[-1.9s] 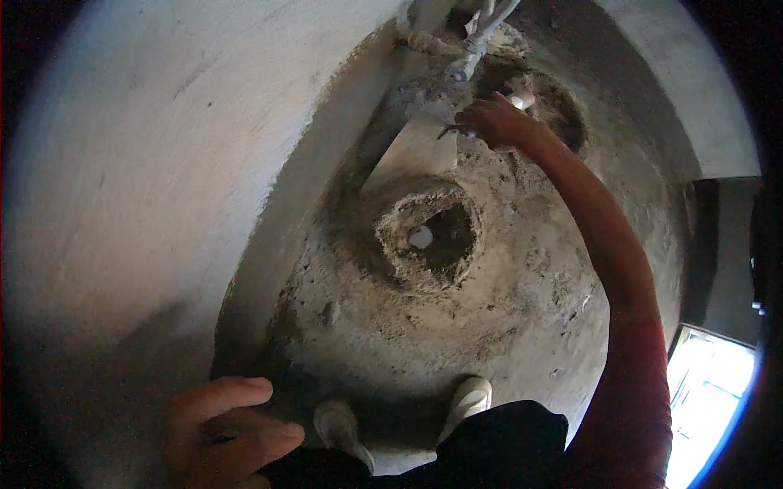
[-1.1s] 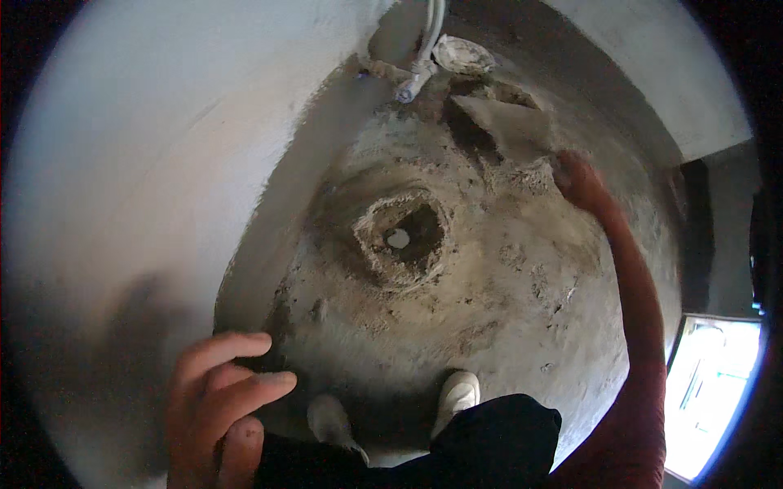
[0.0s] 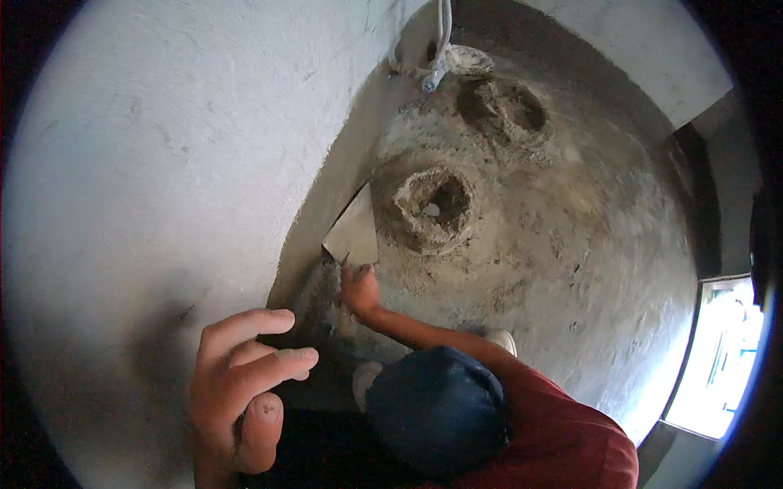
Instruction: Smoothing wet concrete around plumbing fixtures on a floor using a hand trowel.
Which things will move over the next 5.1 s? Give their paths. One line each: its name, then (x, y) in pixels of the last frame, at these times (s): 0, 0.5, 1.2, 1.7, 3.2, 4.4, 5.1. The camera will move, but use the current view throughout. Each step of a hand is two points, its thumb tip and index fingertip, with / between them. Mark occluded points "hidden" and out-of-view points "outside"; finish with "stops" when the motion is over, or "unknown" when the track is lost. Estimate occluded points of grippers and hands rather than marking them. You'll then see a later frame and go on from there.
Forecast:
pointed steel trowel with wooden handle: (354, 240) (358, 225) (514, 214) (399, 296) (406, 294) (477, 194) (353, 216)
left hand: (270, 392)/(304, 353) (247, 439)/(276, 379) (273, 409)/(316, 344) (271, 370)/(306, 322) (281, 353)/(313, 312) (271, 370)/(307, 329) (244, 367)/(276, 332)
right hand: (342, 267)/(357, 268) (348, 248)/(365, 249) (545, 228)/(539, 226) (415, 329)/(423, 312) (421, 333)/(431, 315) (513, 216)/(497, 220) (357, 236)/(351, 239)

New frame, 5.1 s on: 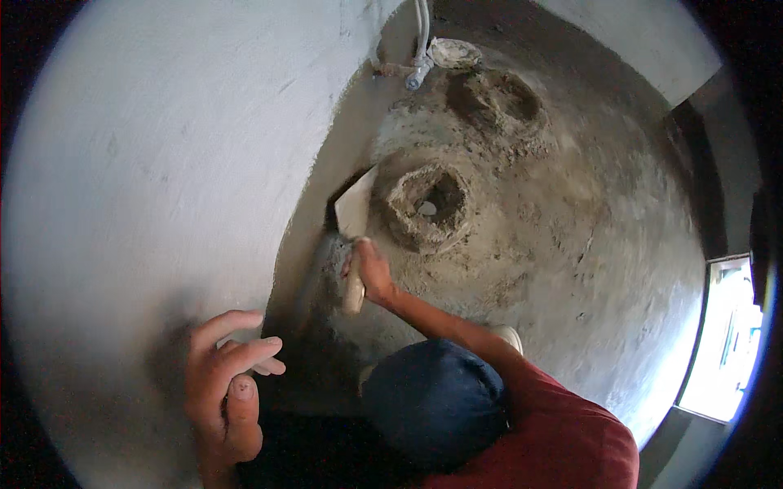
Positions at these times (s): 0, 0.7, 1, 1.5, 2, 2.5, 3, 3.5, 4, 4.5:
pointed steel trowel with wooden handle: (352, 221) (365, 208) (399, 159) (461, 131) (457, 149) (444, 143) (493, 124) (507, 136) (527, 140) (534, 164)
left hand: (239, 374)/(269, 342) (253, 357)/(281, 328) (250, 368)/(277, 339) (312, 305)/(335, 280) (341, 257)/(359, 245) (350, 249)/(370, 238) (370, 259)/(390, 242) (362, 258)/(385, 242) (359, 243)/(372, 229) (352, 237)/(360, 230)
right hand: (357, 241)/(351, 244) (373, 226)/(365, 231) (410, 170)/(402, 173) (500, 153)/(492, 133) (497, 170)/(489, 157) (466, 169)/(462, 163) (500, 158)/(506, 151) (526, 176)/(525, 156) (557, 170)/(553, 157) (564, 184)/(556, 170)

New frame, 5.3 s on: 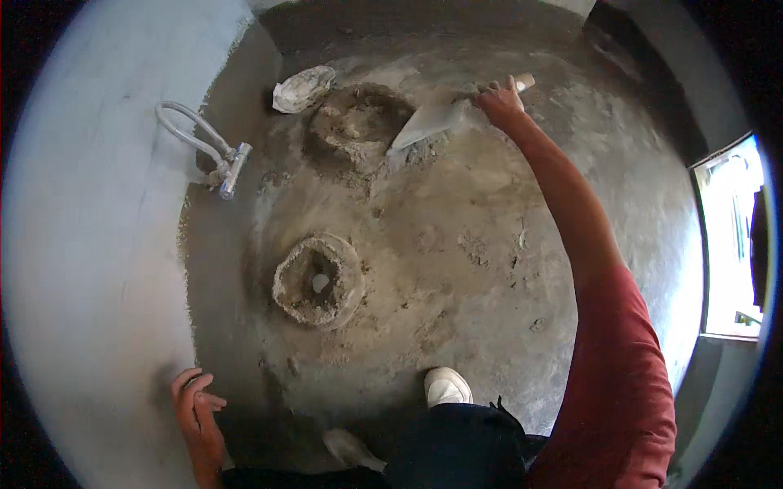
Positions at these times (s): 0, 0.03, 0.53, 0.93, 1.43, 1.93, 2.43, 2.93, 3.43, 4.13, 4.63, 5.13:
pointed steel trowel with wooden handle: (443, 116) (444, 116) (424, 211) (415, 160) (458, 153) (443, 135) (438, 122) (431, 158) (405, 185) (361, 193) (407, 188) (433, 149)
left hand: (197, 393)/(208, 377) (197, 393)/(208, 377) (198, 380)/(210, 365) (190, 391)/(194, 375) (153, 369)/(157, 356) (179, 357)/(182, 348) (193, 338)/(199, 333) (186, 340)/(194, 338) (181, 339)/(191, 333) (173, 356)/(183, 349) (171, 379)/(180, 370) (171, 385)/(180, 376)
right hand: (487, 111)/(476, 98) (489, 112)/(479, 99) (445, 216)/(438, 223) (432, 166)/(425, 175) (477, 161)/(475, 170) (454, 131)/(459, 142) (451, 117)/(458, 129) (449, 159)/(442, 168) (411, 205)/(402, 213) (362, 212)/(353, 219) (420, 211)/(412, 221) (470, 158)/(463, 146)

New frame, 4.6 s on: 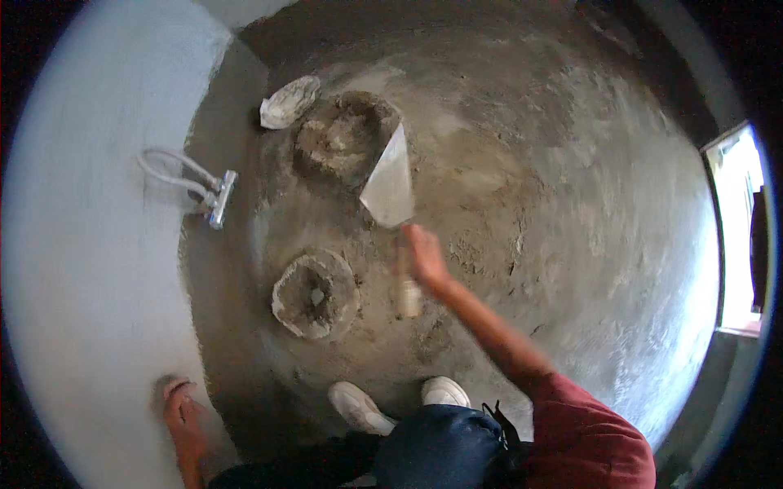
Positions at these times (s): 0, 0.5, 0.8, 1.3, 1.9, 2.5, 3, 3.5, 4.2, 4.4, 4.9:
pointed steel trowel with wooden handle: (390, 202) (418, 155) (420, 133) (392, 168) (375, 184) (359, 191) (415, 180) (442, 183) (431, 122) (423, 149) (478, 115)
left hand: (181, 398)/(189, 390) (181, 403)/(190, 395) (184, 409)/(192, 400) (182, 409)/(189, 399) (178, 413)/(186, 403) (181, 412)/(190, 401) (185, 427)/(193, 416) (184, 420)/(192, 408) (190, 401)/(195, 394) (191, 402)/(196, 393) (179, 374)/(189, 361)
right hand: (405, 225)/(398, 234) (456, 162)/(449, 149) (460, 130)/(447, 113) (431, 182)/(422, 165) (406, 202)/(401, 188) (387, 212)/(390, 204) (442, 211)/(452, 208) (471, 221)/(471, 204) (487, 114)/(468, 102) (477, 139)/(456, 129) (488, 164)/(499, 144)

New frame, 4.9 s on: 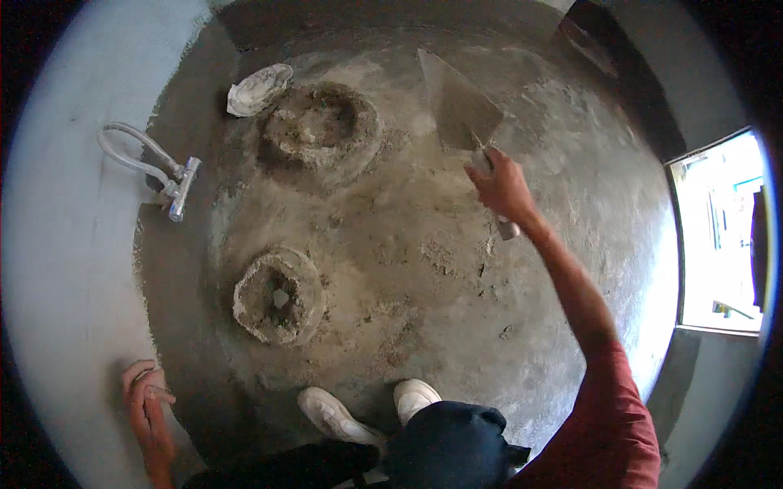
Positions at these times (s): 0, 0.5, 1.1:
pointed steel trowel with wooden handle: (467, 120) (452, 138) (580, 405)
left hand: (147, 388)/(156, 372) (186, 296)/(195, 278) unknown
right hand: (473, 169)/(484, 150) (457, 170)/(466, 161) (594, 488)/outside

